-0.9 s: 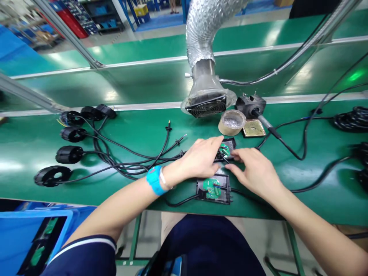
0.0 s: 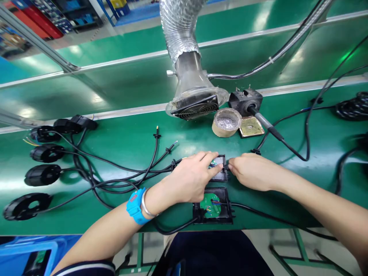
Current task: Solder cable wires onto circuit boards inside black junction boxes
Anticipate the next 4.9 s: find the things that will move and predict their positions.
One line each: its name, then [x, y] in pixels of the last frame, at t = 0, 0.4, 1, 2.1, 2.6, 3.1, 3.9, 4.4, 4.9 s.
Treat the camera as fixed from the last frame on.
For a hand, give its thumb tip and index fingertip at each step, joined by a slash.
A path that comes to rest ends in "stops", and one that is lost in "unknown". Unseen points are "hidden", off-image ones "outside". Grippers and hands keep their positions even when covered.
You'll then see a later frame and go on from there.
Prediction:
black junction box with green circuit board: [214, 169] [210, 164] [204, 167] [203, 164] [202, 164] [202, 163] [202, 164] [208, 170] [212, 166]
black cable with round housing: [149, 178] [149, 178] [133, 188] [124, 168] [101, 164] [126, 167] [126, 182] [129, 181] [130, 194]
long black power cable: [340, 170] [347, 175] [278, 186] stops
left hand: [206, 183]/[222, 166] [213, 188]/[227, 167] [193, 178]/[195, 167] [191, 165]/[194, 164] [199, 170]/[195, 165] [193, 165]/[194, 161] [187, 165]/[190, 164] [196, 174]/[191, 174] [193, 174]/[193, 176]
right hand: [232, 166]/[236, 174] [232, 165]/[236, 169] [208, 169]/[202, 170] [198, 169]/[199, 168] [199, 168]/[200, 168] [198, 168]/[198, 166] [199, 169]/[198, 161] [208, 177]/[204, 166] [197, 185]/[200, 168]

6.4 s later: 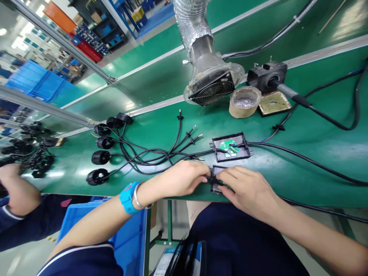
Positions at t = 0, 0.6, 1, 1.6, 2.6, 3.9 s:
black junction box with green circuit board: [224, 180] [225, 178] [226, 175] [223, 174] [228, 174] [232, 182]
black cable with round housing: [169, 159] [165, 166] [166, 166] [165, 168] [164, 165] [158, 163]
left hand: [205, 178]/[207, 179] [203, 183]/[203, 186] [205, 181]/[204, 186] [203, 183]/[207, 187] [209, 180]/[211, 175] [206, 180]/[210, 170]
right hand: [222, 183]/[222, 183] [219, 180]/[218, 181] [220, 179]/[218, 179] [219, 180]/[217, 178] [214, 190]/[215, 173] [260, 195]/[259, 154]

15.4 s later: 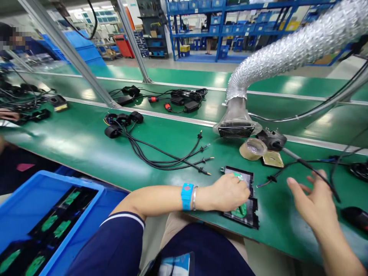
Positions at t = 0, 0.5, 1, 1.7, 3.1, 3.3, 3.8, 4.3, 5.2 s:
soldering iron: [296, 157] [302, 161] [293, 210] [286, 203] [275, 205] [273, 204] [264, 198] [292, 204] [272, 206]
black cable with round housing: [161, 163] [152, 162] [165, 166] [166, 163] [164, 165] [163, 166] [165, 169] [163, 162] [164, 165]
left hand: [239, 200]/[240, 197] [201, 140]/[196, 134] [247, 186]/[246, 194] [257, 182]/[246, 185] [247, 178]/[238, 183] [243, 196]/[239, 186] [229, 179]/[234, 181] [231, 177]/[227, 178] [231, 177]/[229, 181]
right hand: [283, 178]/[308, 170] [285, 152]/[290, 150] [272, 189]/[276, 179] [254, 186]/[267, 174] [246, 185]/[261, 179] [247, 187]/[261, 179] [250, 184]/[255, 180] [276, 200]/[280, 183] [259, 201]/[256, 188]

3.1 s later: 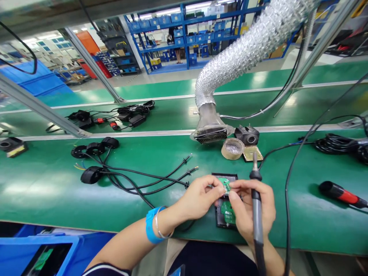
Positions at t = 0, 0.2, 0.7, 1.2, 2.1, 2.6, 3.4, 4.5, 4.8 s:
soldering iron: [257, 209] [256, 208] [248, 201] [274, 201] [258, 206] [258, 206] [263, 211] stops
black cable with round housing: [141, 195] [142, 194] [146, 196] [145, 188] [147, 191] stops
left hand: [228, 186]/[222, 192] [229, 205]/[224, 193] [215, 188]/[220, 188] [218, 184]/[215, 186] [218, 184]/[217, 188] [218, 183]/[217, 187] [217, 184]/[217, 188] stops
right hand: [229, 193]/[240, 184] [231, 194]/[241, 183] [233, 189]/[236, 184] [260, 199]/[259, 182] [247, 203]/[241, 191] [247, 205]/[240, 191] [252, 207]/[245, 196] [249, 204]/[242, 192] [248, 203]/[242, 191]

